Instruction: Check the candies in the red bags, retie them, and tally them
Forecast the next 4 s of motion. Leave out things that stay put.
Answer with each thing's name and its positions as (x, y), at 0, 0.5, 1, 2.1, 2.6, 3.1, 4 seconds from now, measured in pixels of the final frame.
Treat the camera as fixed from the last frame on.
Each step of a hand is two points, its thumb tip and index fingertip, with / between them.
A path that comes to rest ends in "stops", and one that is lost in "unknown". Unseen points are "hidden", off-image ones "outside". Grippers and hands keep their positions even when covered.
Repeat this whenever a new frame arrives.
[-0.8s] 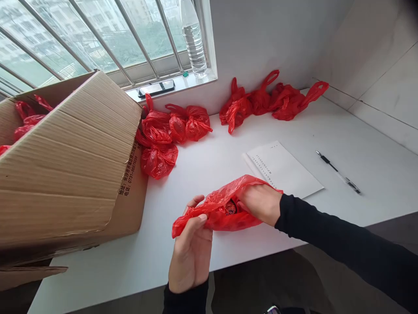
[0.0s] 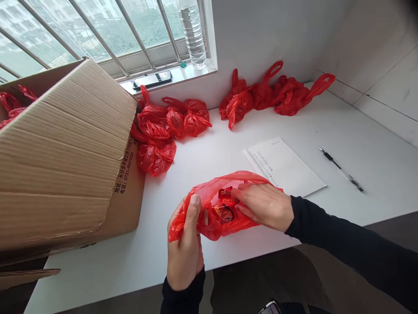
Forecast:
red plastic bag of candies: (223, 208) (222, 211) (222, 212) (230, 224) (225, 222) (227, 223) (229, 221)
left hand: (199, 198)/(204, 218) (193, 206)/(192, 195) (203, 208)/(197, 192) unknown
right hand: (241, 205)/(237, 203) (231, 196)/(235, 204) (235, 201)/(235, 206) (232, 226)/(228, 226) (239, 221)/(233, 217) (257, 215)/(244, 213) (260, 204)/(256, 204)

